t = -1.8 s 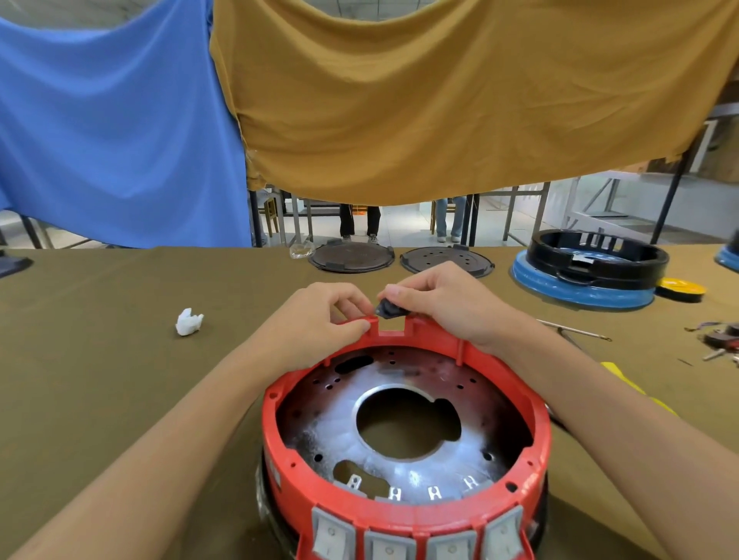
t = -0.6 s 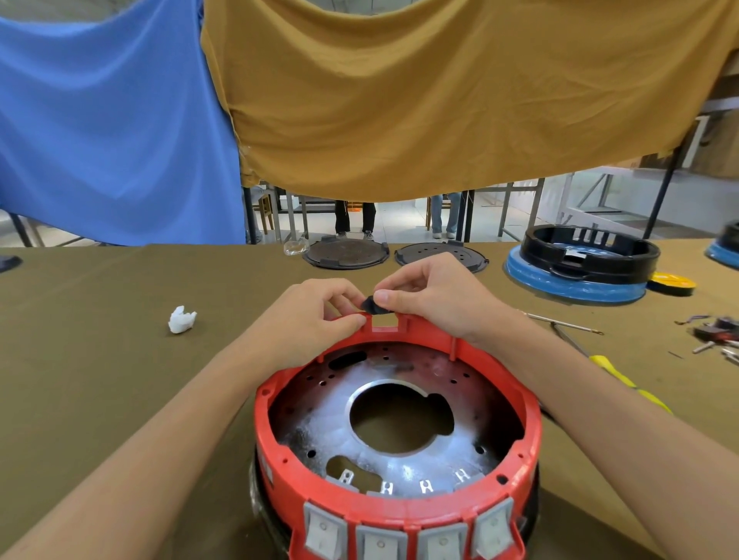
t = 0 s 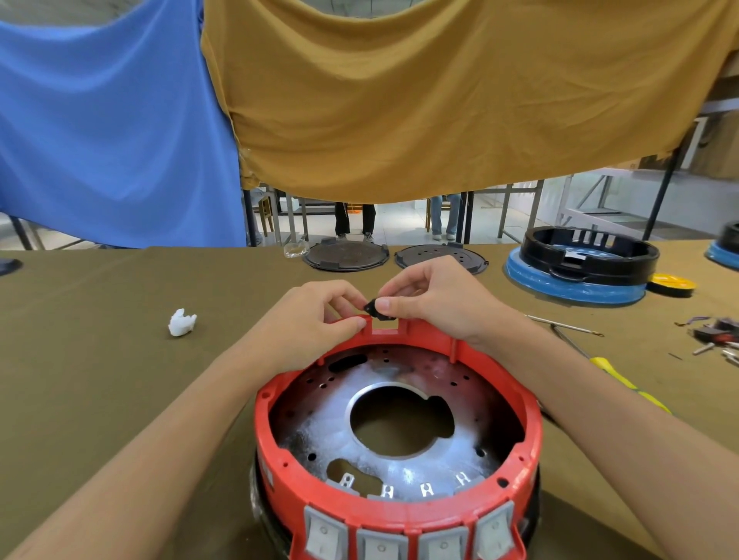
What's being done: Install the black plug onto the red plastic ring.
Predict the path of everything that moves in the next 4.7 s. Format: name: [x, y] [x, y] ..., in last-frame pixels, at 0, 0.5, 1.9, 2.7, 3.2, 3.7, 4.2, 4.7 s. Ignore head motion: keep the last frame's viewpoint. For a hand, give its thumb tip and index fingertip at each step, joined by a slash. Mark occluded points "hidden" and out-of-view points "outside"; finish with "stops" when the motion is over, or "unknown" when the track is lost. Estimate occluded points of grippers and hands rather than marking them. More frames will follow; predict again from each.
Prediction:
black plug socket: [379, 308] [377, 313] [380, 304] [374, 313] [377, 325] [376, 327] [389, 328] [377, 337]
left hand: [365, 318]/[370, 310] [365, 318]/[371, 309] [366, 317]/[376, 297] [364, 317]/[377, 303] [365, 319]/[378, 314] [365, 320]/[392, 311] [365, 322]/[392, 316] [359, 322]/[384, 326]
right hand: [372, 302]/[377, 299] [375, 304]/[377, 301] [374, 293]/[378, 296] [376, 301]/[378, 301] [377, 306]/[379, 315] [394, 315]/[378, 314] [395, 319]/[377, 310] [395, 323]/[383, 318]

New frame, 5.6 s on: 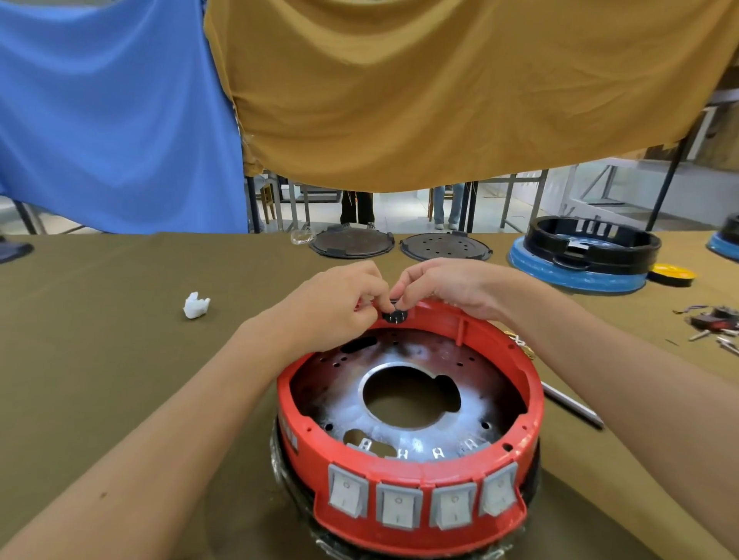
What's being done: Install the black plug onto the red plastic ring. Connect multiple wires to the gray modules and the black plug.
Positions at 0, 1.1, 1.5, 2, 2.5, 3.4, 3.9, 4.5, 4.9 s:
red plastic ring housing with metal plate: [409, 421] [403, 413] [371, 375] [386, 403] [353, 410] [351, 378] [357, 378] stops
black plug socket: [395, 313] [494, 316] stops
white wire with brass terminals: hidden [486, 297] [486, 297] [486, 297] [486, 297] [493, 303] [551, 297] [556, 278] [555, 311]
left hand: [370, 302]/[389, 314] [295, 370]/[321, 349] [289, 310]/[285, 292] [305, 361]/[308, 342] [295, 327]/[290, 309] [279, 336]/[286, 297] [287, 332]/[298, 302] stops
right hand: [400, 311]/[394, 307] [468, 323]/[455, 315] [506, 317]/[472, 308] [477, 336]/[459, 311] [470, 339]/[455, 338] [490, 339]/[494, 320] [546, 291]/[534, 300] [562, 272]/[548, 272] [575, 300]/[561, 288]

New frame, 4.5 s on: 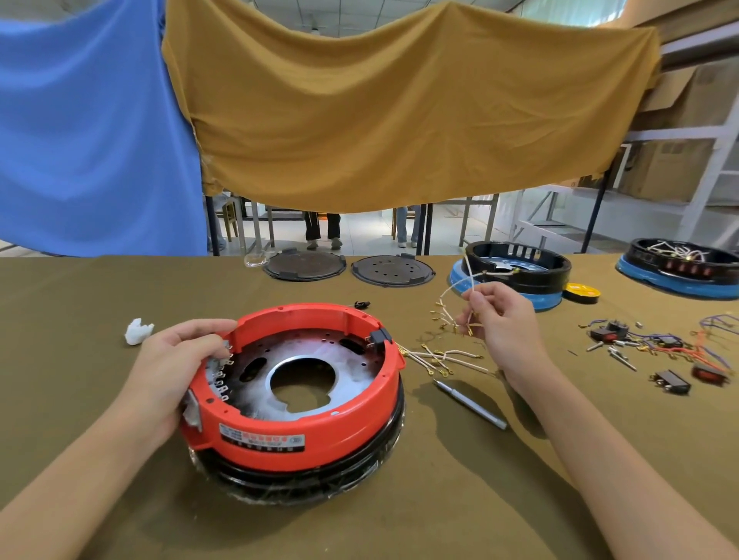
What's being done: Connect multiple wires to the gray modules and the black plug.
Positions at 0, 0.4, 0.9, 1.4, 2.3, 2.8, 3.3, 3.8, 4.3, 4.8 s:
red plastic ring housing with metal plate: [296, 397] [296, 399] [297, 399] [300, 400] [313, 401] stops
white wire with brass terminals: [460, 303] [464, 330] [409, 319] [448, 326] [419, 306] [376, 312] [342, 314] [321, 296] [277, 277] [280, 285]
left hand: [226, 355]/[240, 328] [226, 357]/[240, 331] [227, 358]/[245, 332] [232, 356]/[252, 336] [265, 354]/[280, 336] [364, 314]/[363, 315] [330, 294]/[336, 300] [319, 297]/[333, 278] [268, 275]/[288, 256] [278, 282]/[285, 281]
right hand: [475, 295]/[463, 295] [488, 319]/[478, 308] [425, 330]/[418, 341] [473, 301]/[471, 297] [446, 292]/[442, 290] [406, 290]/[402, 288] [384, 315]/[381, 312] [393, 312]/[408, 266] [399, 309]/[379, 311] [395, 317]/[381, 302]

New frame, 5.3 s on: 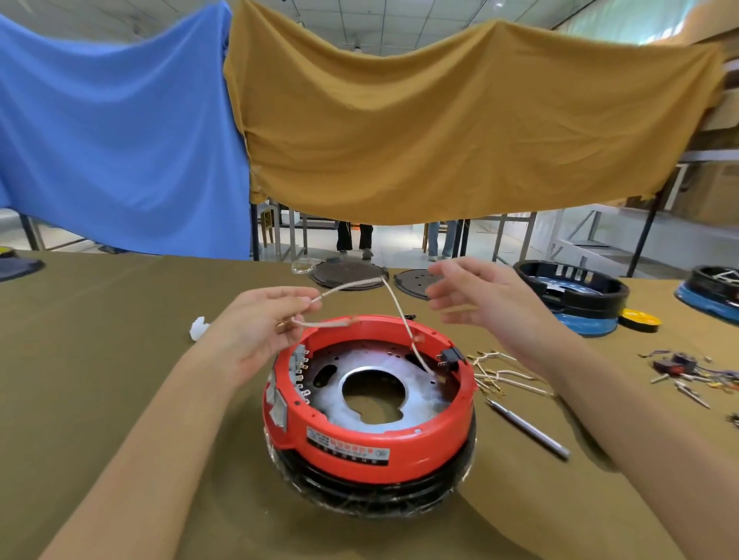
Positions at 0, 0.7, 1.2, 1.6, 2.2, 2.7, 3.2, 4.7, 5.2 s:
red plastic ring housing with metal plate: [369, 411] [369, 411] [388, 409] [388, 411] [388, 411] [387, 410] [425, 445] [420, 452] [421, 452]
white wire with brass terminals: [323, 296] [348, 325] [372, 244] [358, 314] [343, 323] [374, 315] [380, 333] [389, 370] [387, 377]
left hand: [309, 307]/[319, 300] [301, 313]/[299, 307] [337, 333]/[334, 323] [358, 291]/[362, 300] [337, 295]/[340, 308] [346, 332]/[319, 318] [366, 361]/[372, 335] [385, 380]/[383, 364] [380, 382]/[372, 370]
right hand: [444, 263]/[427, 272] [359, 299]/[362, 314] [363, 238]/[361, 248] [351, 309]/[337, 312] [431, 265]/[419, 271] [399, 274]/[384, 299] [403, 306]/[391, 317] [417, 370]/[398, 354] [387, 378]/[385, 361]

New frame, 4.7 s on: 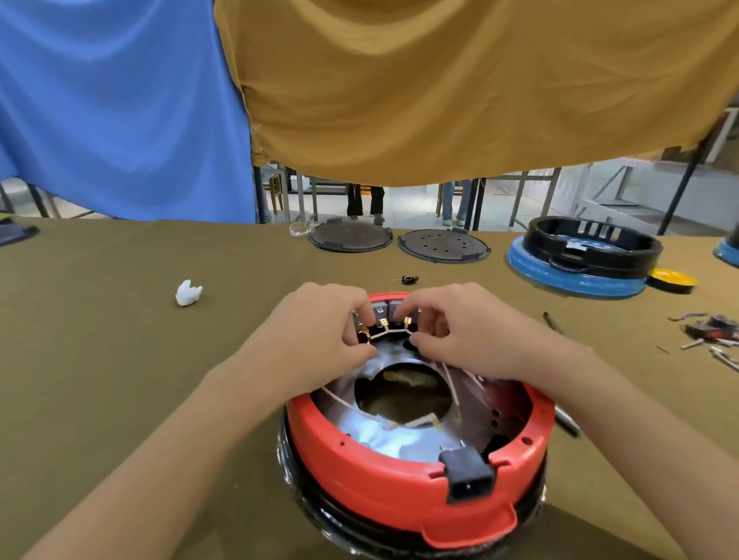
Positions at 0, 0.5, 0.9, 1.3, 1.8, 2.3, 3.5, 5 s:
white wire with brass terminals: [379, 335] [376, 342] [369, 344] [368, 349] [364, 349] [361, 350] [361, 348] [373, 336]
left hand: [374, 346]/[371, 328] [368, 347]/[358, 335] [348, 335]/[358, 292] [360, 347]/[361, 304] [356, 349]/[357, 302] [357, 350]/[357, 303] [354, 349]/[356, 305] [367, 347]/[383, 325]
right hand: [410, 335]/[390, 317] [376, 343]/[374, 324] [373, 338]/[375, 339] [374, 339]/[379, 342] [366, 341]/[373, 341] [369, 337]/[374, 342] [363, 330]/[370, 328] [386, 334]/[383, 330]

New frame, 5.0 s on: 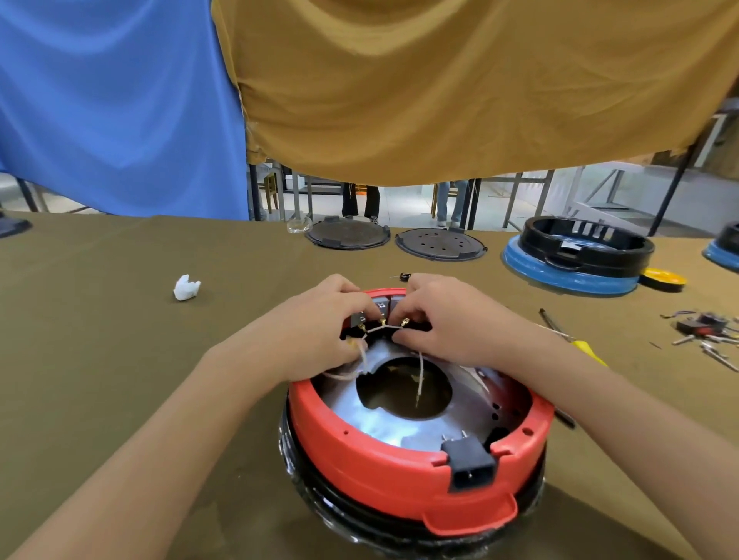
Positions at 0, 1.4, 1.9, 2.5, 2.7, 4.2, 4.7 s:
red plastic ring housing with metal plate: [416, 416] [414, 419] [413, 441] stops
white wire with brass terminals: [374, 330] [382, 336] [383, 348] [383, 351] [383, 351] [384, 349] [384, 344]
left hand: [368, 341]/[384, 319] [379, 341]/[399, 294] [381, 351]/[378, 348] [378, 351]/[376, 354] [377, 350]/[374, 354] [379, 349]/[373, 351] [384, 346]/[372, 321]
right hand: [387, 327]/[383, 324] [386, 337]/[382, 342] [382, 348]/[384, 354] [374, 354]/[381, 347] [376, 351]/[381, 345] [382, 341]/[391, 350] [381, 345]/[387, 310]

